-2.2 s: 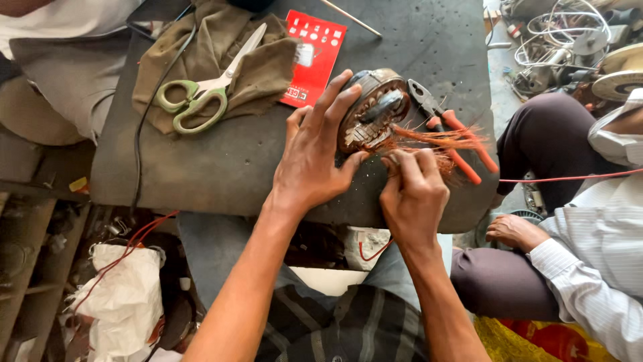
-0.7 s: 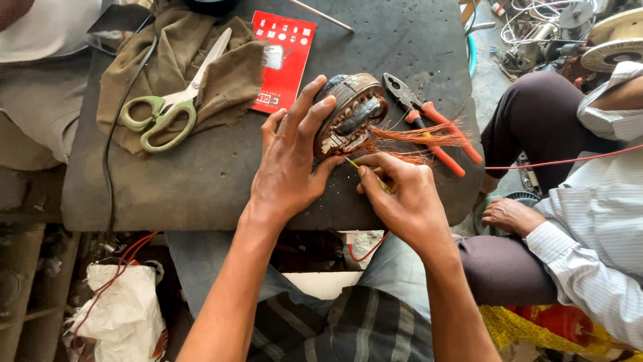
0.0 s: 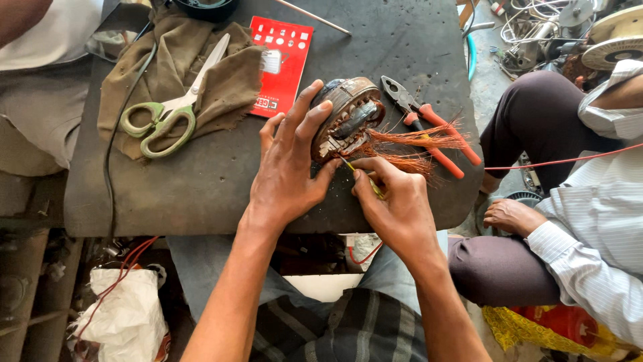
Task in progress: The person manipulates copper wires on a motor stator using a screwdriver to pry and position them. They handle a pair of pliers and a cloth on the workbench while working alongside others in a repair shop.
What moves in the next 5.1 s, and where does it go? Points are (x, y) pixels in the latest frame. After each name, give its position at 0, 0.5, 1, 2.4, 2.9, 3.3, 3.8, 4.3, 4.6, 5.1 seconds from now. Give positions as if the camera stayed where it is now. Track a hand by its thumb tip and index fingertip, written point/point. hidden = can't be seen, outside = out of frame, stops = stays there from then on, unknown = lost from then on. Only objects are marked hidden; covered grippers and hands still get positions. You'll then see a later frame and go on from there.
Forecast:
small yellow screwdriver: (368, 180) (360, 186) (360, 184) (431, 177) (365, 195) (363, 187) (375, 163) (364, 168) (376, 175) (457, 185)
left hand: (337, 167)/(326, 104) (340, 167)/(324, 103) (339, 162)/(319, 98) (332, 159)/(319, 97) (336, 164)/(325, 98) (336, 164)/(322, 99) (336, 166)/(323, 102) (332, 164)/(316, 97) (329, 162)/(314, 95) (330, 164)/(309, 93)
right hand: (358, 175)/(355, 165) (352, 181)/(356, 168) (350, 175)/(356, 163) (419, 157)/(423, 165) (355, 190)/(359, 175) (353, 179)/(356, 166) (366, 158)/(376, 148) (347, 161)/(354, 144) (355, 159)/(357, 158) (436, 168)/(424, 173)

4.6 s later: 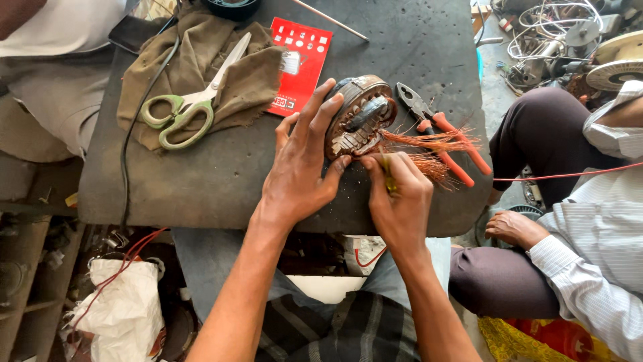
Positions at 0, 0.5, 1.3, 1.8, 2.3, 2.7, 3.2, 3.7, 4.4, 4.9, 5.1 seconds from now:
small yellow screwdriver: (389, 176) (469, 191) (360, 170) (378, 179) (372, 182) (378, 171) (375, 167) (451, 185) (382, 194) (376, 183) (375, 183)
right hand: (369, 160)/(371, 159) (449, 172)/(436, 176) (362, 174)/(363, 165) (377, 173)/(374, 162) (366, 178)/(367, 161) (373, 174)/(380, 148) (362, 153)/(370, 148) (443, 162)/(443, 165) (374, 189)/(377, 172) (370, 183)/(370, 165) (369, 183)/(370, 163)

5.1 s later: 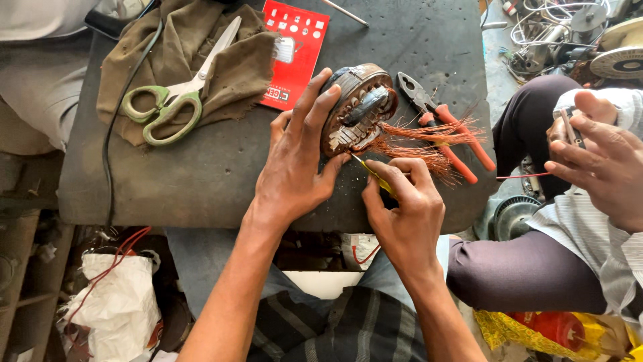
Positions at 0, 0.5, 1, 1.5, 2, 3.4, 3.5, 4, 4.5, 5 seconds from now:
motor stator with copper wires: (359, 110) (359, 108) (359, 108) (361, 112) (363, 112) (373, 110) (374, 112) (370, 109) (374, 111) (373, 112)
small yellow screwdriver: (378, 180) (374, 179) (374, 179) (372, 177) (366, 178) (447, 221) (460, 228) (445, 176) (397, 196) (393, 171)
left hand: (346, 160)/(334, 87) (349, 161)/(332, 85) (347, 160)/(333, 87) (347, 158)/(340, 91) (347, 159)/(341, 91) (353, 156)/(352, 90) (355, 158)/(355, 92) (352, 157)/(347, 87) (362, 161)/(350, 89) (358, 161)/(351, 94)
right hand: (371, 180)/(373, 159) (368, 178)/(369, 160) (366, 172)/(374, 157) (362, 170)/(370, 152) (359, 169)/(364, 154) (465, 175)/(455, 179) (484, 178)/(475, 181) (430, 147)/(428, 128) (388, 192)/(394, 167) (383, 172)/(384, 161)

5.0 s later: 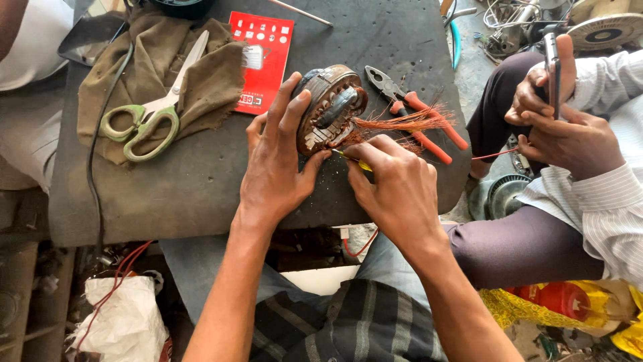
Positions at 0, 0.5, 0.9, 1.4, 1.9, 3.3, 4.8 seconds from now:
small yellow screwdriver: (359, 163) (355, 170) (346, 166) (379, 166) (392, 153) (351, 177) (348, 176)
left hand: (326, 157)/(304, 93) (326, 155)/(302, 90) (324, 154)/(299, 87) (326, 155)/(297, 88) (326, 155)/(291, 85) (324, 155)/(298, 89) (321, 153)/(296, 88)
right hand: (349, 165)/(349, 154) (344, 164)/(345, 146) (339, 163)/(341, 147) (363, 150)/(375, 144) (375, 139)/(383, 141) (337, 167)/(340, 156) (337, 168)/(338, 153)

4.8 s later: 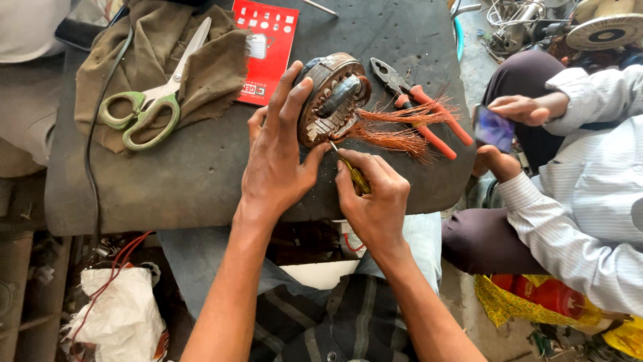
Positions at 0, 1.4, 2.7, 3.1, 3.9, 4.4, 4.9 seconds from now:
small yellow screwdriver: (354, 173) (351, 155) (424, 177) (375, 172) (335, 147) (355, 159) (461, 176)
right hand: (343, 164)/(344, 150) (348, 154)/(345, 133) (423, 189)/(423, 164) (355, 153)/(364, 134) (331, 154)/(343, 127) (347, 154)/(349, 128) (441, 152)/(452, 149)

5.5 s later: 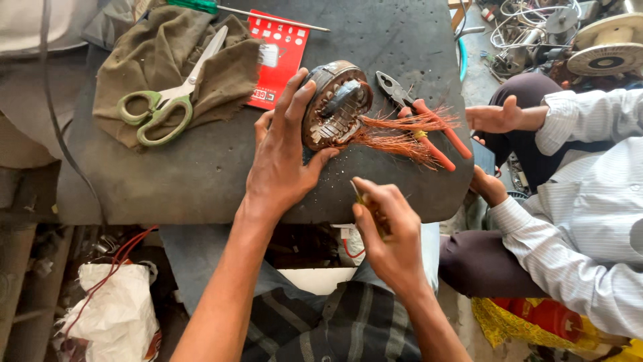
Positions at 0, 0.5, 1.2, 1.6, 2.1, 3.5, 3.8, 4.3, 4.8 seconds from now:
motor stator with copper wires: (337, 105) (337, 104) (339, 106) (336, 107) (355, 122) (332, 105) stops
small yellow screwdriver: (366, 204) (360, 174) (368, 171) (337, 146) (354, 160) (350, 171) (357, 159) (348, 173) (360, 164)
left hand: (336, 155)/(308, 83) (335, 154)/(310, 85) (333, 155)/(314, 86) (323, 157)/(311, 91) (335, 163)/(332, 102) (328, 152)/(306, 85) stops
right hand: (356, 208)/(358, 183) (350, 166)/(353, 156) (353, 156)/(362, 141) (332, 150)/(344, 144) (350, 164)/(354, 152) (340, 166)/(343, 148) (348, 151)/(356, 132) (338, 165)/(342, 149) (355, 158)/(362, 136)

